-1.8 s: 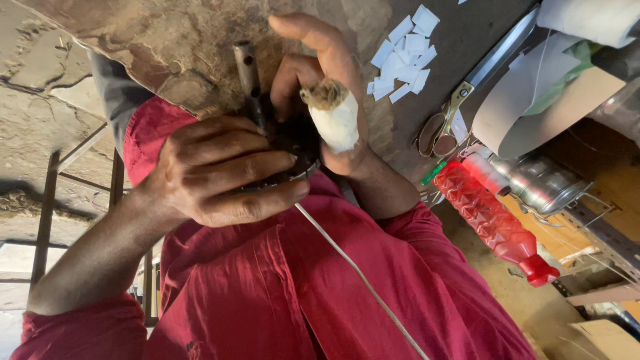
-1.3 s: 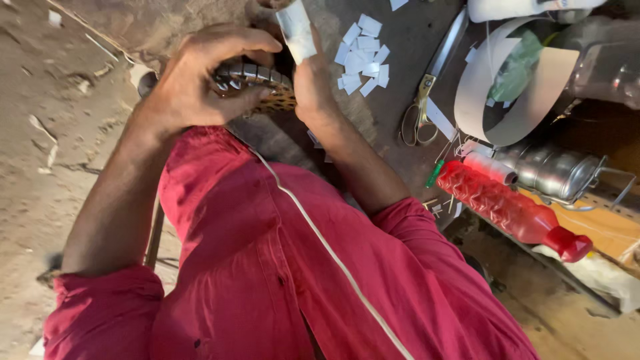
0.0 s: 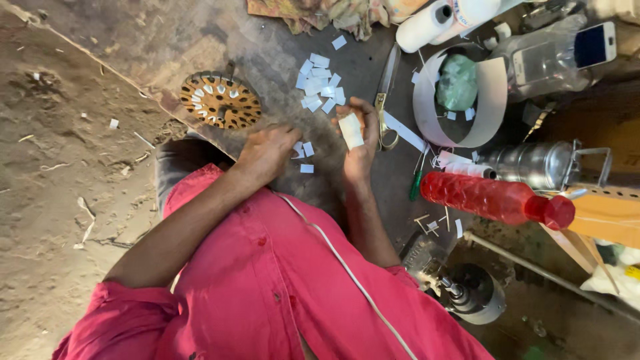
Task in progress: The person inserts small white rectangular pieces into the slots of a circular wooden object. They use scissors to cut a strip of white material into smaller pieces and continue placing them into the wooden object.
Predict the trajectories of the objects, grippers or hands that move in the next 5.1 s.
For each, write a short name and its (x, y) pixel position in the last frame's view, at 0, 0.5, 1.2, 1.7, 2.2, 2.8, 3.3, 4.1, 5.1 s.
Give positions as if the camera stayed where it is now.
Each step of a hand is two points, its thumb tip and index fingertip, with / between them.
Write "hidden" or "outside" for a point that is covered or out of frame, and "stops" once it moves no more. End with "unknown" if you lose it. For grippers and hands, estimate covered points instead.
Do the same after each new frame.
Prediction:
round slotted brown disc with metal shaft: (221, 100) (221, 100) (221, 100) (221, 100) (221, 100) (221, 100) (221, 100) (186, 68) (201, 83)
small white rectangular piece: (298, 147) (295, 151) (279, 139) (262, 163) (271, 165) (272, 165) (272, 165) (200, 77) hidden
left hand: (288, 148)/(295, 139) (288, 157)/(294, 145) (269, 149)/(274, 139) (255, 174)/(261, 154) (270, 177)/(269, 160) (266, 175)/(265, 161) (259, 174)/(265, 167) (197, 86)/(193, 79) (194, 66)/(189, 64)
right hand: (351, 120)/(354, 97) (336, 127)/(319, 112) (315, 160)/(294, 137) (270, 179)/(270, 161) (277, 179)/(278, 163) (273, 179)/(278, 165) (278, 178)/(278, 166) (198, 17)/outside (201, 50)/(166, 11)

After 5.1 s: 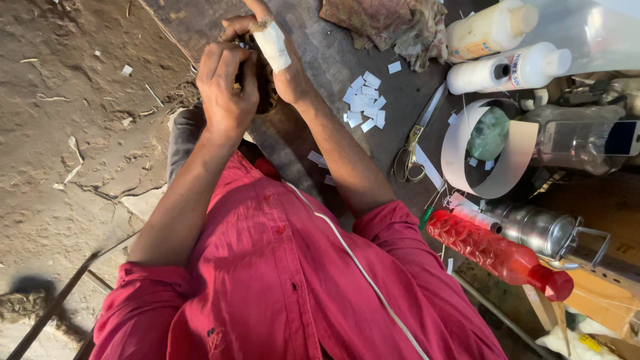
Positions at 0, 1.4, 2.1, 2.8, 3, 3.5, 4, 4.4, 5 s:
round slotted brown disc with metal shaft: (252, 76) (276, 99) (274, 139) (269, 137) (269, 137) (278, 108) (276, 93) stops
left hand: (250, 57)/(246, 55) (277, 106)/(276, 78) (273, 161)/(276, 148) (280, 163)/(291, 154) (280, 164)/(289, 152) (277, 126)/(288, 74) (307, 131)/(316, 102) (338, 164)/(343, 160) (344, 159)/(350, 149)
right hand: (265, 46)/outside (324, 66)/(304, 44) (324, 122)/(307, 100) (320, 123)/(304, 99) (319, 124)/(305, 101) (344, 122)/(320, 96) (443, 168)/(422, 139) (417, 180)/(416, 160) (364, 172)/(364, 156)

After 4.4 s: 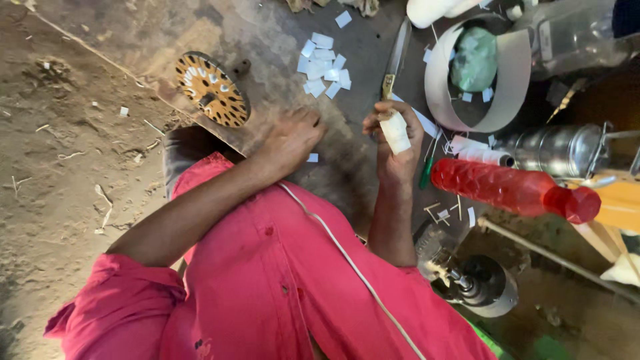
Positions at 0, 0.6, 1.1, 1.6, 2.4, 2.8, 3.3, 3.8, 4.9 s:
round slotted brown disc with metal shaft: (212, 90) (212, 90) (212, 90) (212, 90) (212, 90) (212, 90) (211, 71) (214, 78) (218, 81)
small white rectangular piece: (312, 131) (306, 131) (278, 126) (268, 137) (258, 140) (252, 138) (224, 95) (227, 75) (232, 84)
left hand: (312, 137)/(316, 132) (303, 127)/(305, 115) (271, 151)/(274, 137) (264, 152)/(262, 135) (253, 142)/(251, 142) (249, 140)/(244, 140) (220, 102)/(218, 99) (220, 85)/(220, 77) (229, 87)/(220, 78)
right hand: (381, 126)/(378, 106) (330, 135)/(326, 119) (292, 147)/(289, 134) (289, 171)/(277, 136) (277, 177)/(270, 147) (271, 186)/(262, 148) (260, 93)/(244, 36) (251, 92)/(242, 30) (256, 102)/(248, 42)

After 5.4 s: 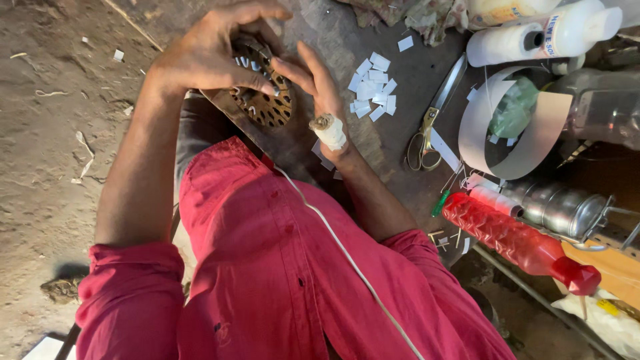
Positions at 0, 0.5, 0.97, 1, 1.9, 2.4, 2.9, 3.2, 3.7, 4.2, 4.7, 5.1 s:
round slotted brown disc with metal shaft: (259, 82) (267, 88) (272, 147) (272, 147) (272, 137) (268, 97) (264, 88) stops
small white rectangular piece: hidden hidden hidden hidden hidden hidden (337, 166) (330, 167) (318, 169) (304, 172) (302, 176) (306, 172)
left hand: (268, 93)/(286, 13) (283, 99)/(289, 44) (278, 153)/(291, 120) (277, 156)/(289, 125) (279, 142)/(292, 119) (274, 119)/(269, 50) (312, 168)/(327, 160) (326, 158)/(328, 157) (329, 187)/(351, 181) (299, 186)/(307, 179) (295, 189)/(307, 178) (302, 193)/(306, 176)
right hand: (316, 126)/(303, 47) (354, 119)/(316, 65) (318, 127)/(312, 103) (325, 131)/(312, 104) (337, 126)/(310, 86) (369, 161)/(335, 90) (449, 162)/(444, 117) (430, 193)/(432, 126) (409, 190)/(403, 123) (320, 189)/(316, 169) (307, 191)/(313, 170) (309, 192)/(315, 172)

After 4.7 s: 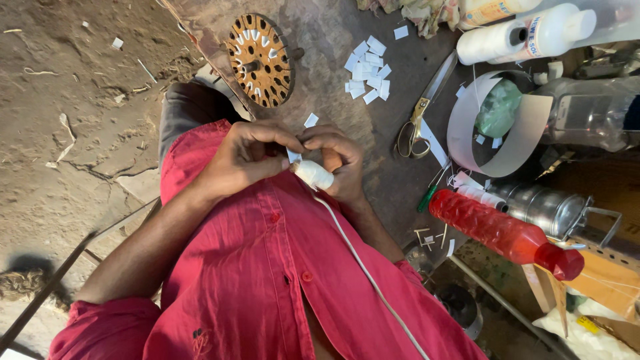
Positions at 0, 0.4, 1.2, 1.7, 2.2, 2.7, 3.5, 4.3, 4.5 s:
round slotted brown disc with metal shaft: (260, 60) (260, 60) (260, 60) (260, 60) (260, 56) (260, 67) (261, 70) (266, 78) (269, 106)
small white rectangular piece: (294, 155) (298, 151) (298, 151) (286, 143) (265, 67) (268, 66) (271, 70) hidden hidden
left hand: (287, 165)/(300, 153) (293, 169)/(299, 150) (292, 158)/(292, 153) (282, 145)/(281, 145) (256, 72)/(258, 71) (254, 68)/(257, 63) (273, 88)/(269, 70) (281, 77)/(262, 57) (276, 108)/(263, 88)
right hand: (298, 170)/(306, 147) (300, 171)/(308, 150) (294, 167)/(304, 157) (289, 178)/(294, 150) (307, 112)/(310, 40) (303, 128)/(305, 45) (299, 130)/(310, 57) (346, 107)/(322, 36) (347, 132)/(333, 62)

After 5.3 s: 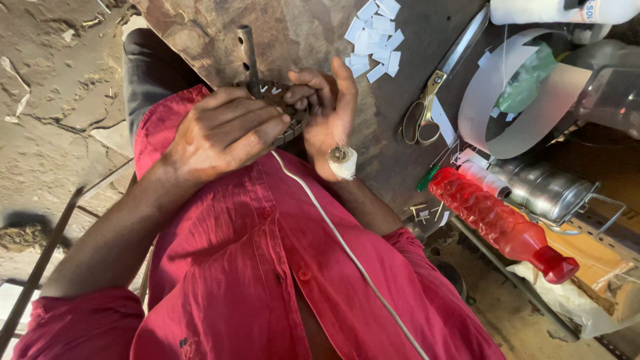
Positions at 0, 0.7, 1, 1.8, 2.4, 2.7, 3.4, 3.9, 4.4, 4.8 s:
round slotted brown disc with metal shaft: (262, 115) (273, 72) (258, 66) (258, 66) (258, 66) (258, 66) (258, 66) (258, 66) (246, 50) (247, 61)
small white rectangular piece: (318, 119) (318, 119) (318, 119) (320, 130) (322, 139) (311, 148) (304, 157) (287, 146) (264, 47) (262, 43)
left hand: (279, 133)/(282, 117) (276, 84)/(275, 12) (284, 116)/(286, 97) (309, 130)/(323, 114) (321, 140)/(328, 123) (307, 154)/(315, 140) (287, 175)/(297, 169) (274, 158)/(276, 152) (251, 68)/(253, 53) (260, 60)/(259, 50)
right hand: (334, 156)/(337, 58) (390, 134)/(371, 35) (435, 160)/(427, 80) (389, 127)/(405, 95) (331, 175)/(345, 152) (308, 167)/(318, 152) (309, 182)/(312, 157) (339, 181)/(320, 134) (287, 109)/(328, 26) (283, 132)/(328, 38)

